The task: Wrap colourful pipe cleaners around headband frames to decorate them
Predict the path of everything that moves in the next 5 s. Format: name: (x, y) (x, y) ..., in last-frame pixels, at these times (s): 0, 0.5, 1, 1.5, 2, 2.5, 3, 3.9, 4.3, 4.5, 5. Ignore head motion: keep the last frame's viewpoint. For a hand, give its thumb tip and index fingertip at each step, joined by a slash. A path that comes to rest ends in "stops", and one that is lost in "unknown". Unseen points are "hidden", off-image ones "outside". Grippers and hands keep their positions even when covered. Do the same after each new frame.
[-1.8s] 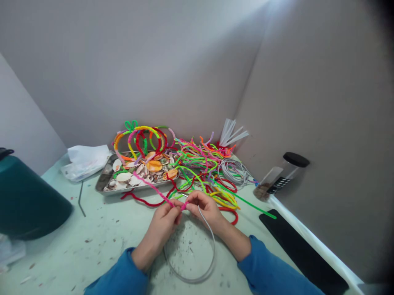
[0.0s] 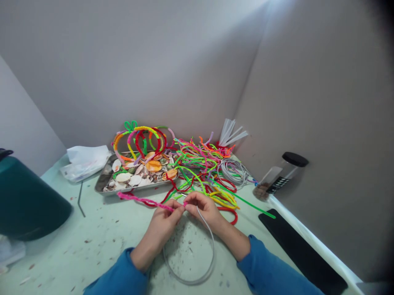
grey headband frame: (195, 283) (195, 282) (195, 282) (195, 284) (194, 278) (190, 277) (196, 273) (190, 283) (192, 277) stops
pink pipe cleaner: (154, 203) (155, 202) (154, 202) (157, 200) (163, 196) (173, 193) (167, 189) (177, 188) (174, 186) (176, 186) (181, 186)
left hand: (186, 206)/(182, 214) (186, 204)/(180, 214) (186, 204)/(181, 211) (184, 209)/(179, 213) (186, 202)/(179, 213) (185, 202)/(178, 214) (182, 199)/(179, 207) (184, 202)/(182, 211) stops
right hand: (186, 207)/(185, 204) (187, 204)/(187, 203) (187, 204)/(187, 203) (187, 205)/(186, 204) (188, 201)/(188, 200) (185, 208)/(185, 206) (188, 202)/(187, 205) (184, 211)/(185, 213) (186, 208)/(186, 207) stops

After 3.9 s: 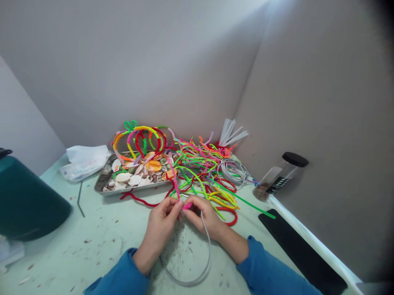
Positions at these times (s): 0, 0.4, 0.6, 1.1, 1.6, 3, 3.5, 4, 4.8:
grey headband frame: (190, 284) (191, 277) (191, 276) (191, 277) (190, 281) (189, 269) (189, 268) (186, 264) (170, 268)
pink pipe cleaner: (177, 188) (173, 186) (176, 186) (180, 186) (182, 185) (188, 186) (190, 191) (189, 186) (203, 205)
left hand: (184, 202)/(182, 211) (184, 203)/(182, 210) (185, 205)/(183, 209) (185, 204)/(184, 210) (184, 204)/(184, 212) (180, 208)/(187, 201) (181, 207)/(188, 201) (176, 200)/(177, 197) (179, 199)/(180, 200)
right hand: (184, 211)/(184, 213) (186, 208)/(186, 207) (185, 207)/(186, 207) (186, 208)/(187, 208) (186, 209)/(187, 209) (187, 206)/(187, 205) (186, 206)/(185, 207) (185, 206)/(182, 198) (187, 204)/(181, 202)

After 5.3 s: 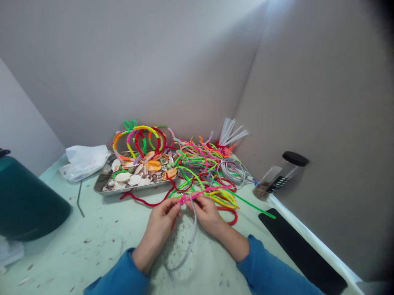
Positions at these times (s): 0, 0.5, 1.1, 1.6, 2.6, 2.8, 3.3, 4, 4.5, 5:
grey headband frame: (175, 269) (178, 263) (186, 272) (187, 272) (185, 259) (183, 255) (180, 272) (213, 285) (192, 294) (207, 290)
pink pipe cleaner: (201, 193) (199, 194) (204, 205) (204, 206) (193, 196) (189, 193) (201, 213) (189, 197) (193, 198) (186, 200)
left hand: (184, 203)/(183, 206) (183, 206)/(184, 209) (179, 209)/(182, 205) (179, 208)/(183, 205) (172, 200)/(173, 201) (169, 198)/(171, 198) (182, 205)/(185, 207) (192, 219)/(191, 232) (190, 218)/(191, 228) (192, 221)/(187, 237)
right hand: (189, 202)/(186, 207) (184, 205)/(186, 209) (184, 208)/(180, 209) (184, 205)/(184, 205) (196, 209)/(197, 183) (199, 214)/(199, 182) (186, 206)/(184, 196) (187, 201)/(189, 208) (191, 208)/(190, 210) (189, 212)/(187, 212)

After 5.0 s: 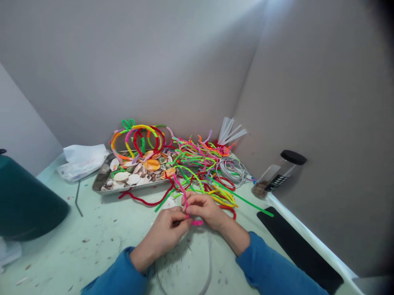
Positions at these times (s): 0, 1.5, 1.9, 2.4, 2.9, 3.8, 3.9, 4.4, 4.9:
grey headband frame: (206, 288) (187, 286) (186, 287) (185, 285) (185, 288) (187, 277) (186, 277) (183, 271) (183, 271)
pink pipe cleaner: (185, 199) (159, 211) (156, 214) (156, 211) (176, 190) stops
left hand: (191, 220)/(186, 235) (180, 212)/(181, 213) (178, 210)/(179, 212) (180, 207)/(180, 212) (181, 204)/(180, 214) (179, 207)/(181, 207) (179, 207)/(182, 208) (178, 208)/(183, 205) (179, 209)/(185, 202)
right hand: (188, 211)/(186, 211) (188, 201)/(187, 205) (182, 207)/(183, 208) (185, 202)/(186, 209) (184, 206)/(185, 211) (187, 199)/(187, 207) stops

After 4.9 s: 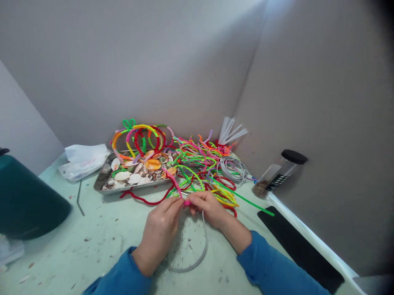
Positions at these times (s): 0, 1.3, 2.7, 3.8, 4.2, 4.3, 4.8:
grey headband frame: (185, 270) (195, 283) (198, 292) (181, 265) (183, 270) (183, 270) (187, 278)
pink pipe cleaner: (179, 188) (193, 194) (189, 195) (196, 193) (195, 196) (195, 196) (197, 193)
left hand: (180, 208)/(186, 201) (187, 217)/(195, 212) (189, 217)/(196, 215) (178, 203)/(183, 202) (179, 208)/(185, 203) (181, 208)/(186, 204) (182, 210)/(185, 220)
right hand: (189, 197)/(187, 207) (190, 201)/(189, 205) (189, 202)/(186, 207) (187, 200)/(183, 204) (186, 201)/(183, 202) stops

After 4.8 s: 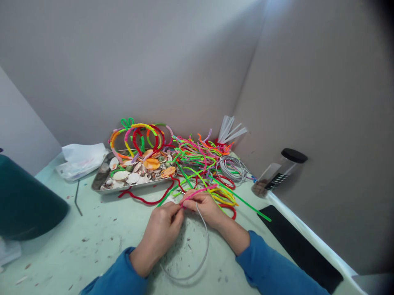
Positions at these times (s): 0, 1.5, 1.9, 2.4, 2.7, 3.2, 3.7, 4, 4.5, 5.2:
grey headband frame: (186, 278) (191, 293) (184, 291) (185, 293) (185, 292) (186, 293) (185, 291) (189, 279) (190, 276) (183, 274)
left hand: (181, 210)/(184, 220) (185, 213)/(184, 222) (181, 215)/(182, 221) (184, 215)/(184, 222) (186, 212)/(183, 223) (184, 211)/(183, 213) (187, 210)/(188, 215) (186, 210)/(191, 208) (185, 208)/(190, 208) (180, 200)/(181, 203)

